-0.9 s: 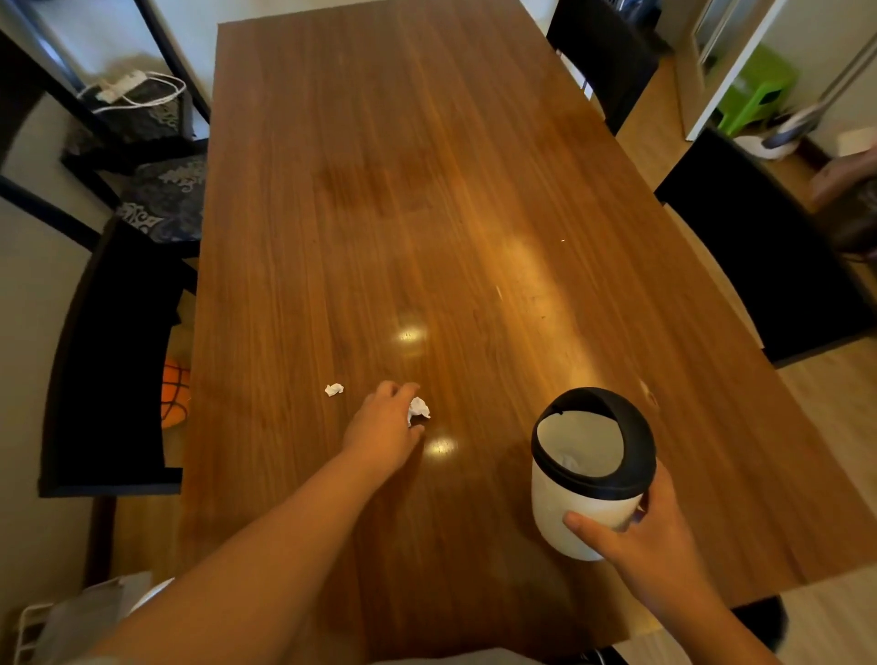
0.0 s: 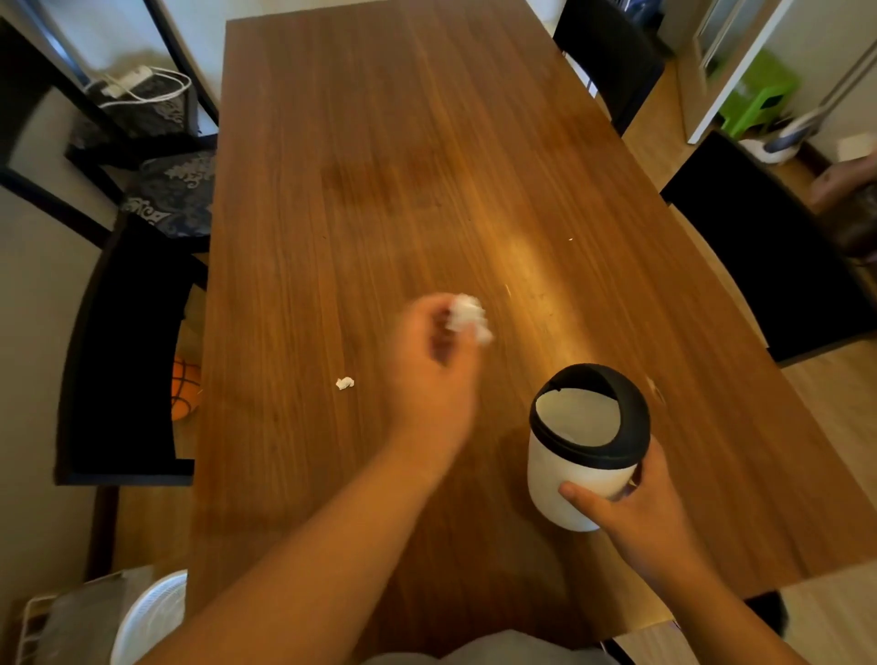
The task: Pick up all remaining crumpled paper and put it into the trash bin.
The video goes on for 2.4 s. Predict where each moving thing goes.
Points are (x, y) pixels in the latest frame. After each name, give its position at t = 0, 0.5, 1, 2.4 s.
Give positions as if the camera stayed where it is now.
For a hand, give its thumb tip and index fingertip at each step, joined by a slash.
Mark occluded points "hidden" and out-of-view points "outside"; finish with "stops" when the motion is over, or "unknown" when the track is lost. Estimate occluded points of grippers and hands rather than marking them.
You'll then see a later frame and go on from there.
small white trash bin with black rim: (586, 444) (562, 449) (512, 433) (473, 518)
left hand: (482, 319)/(474, 298) (391, 406)/(381, 393) (349, 393)/(350, 382) (351, 592)/(320, 517)
right hand: (564, 491)/(614, 407) (542, 499)/(595, 416) (492, 483)/(540, 398) (438, 570)/(489, 480)

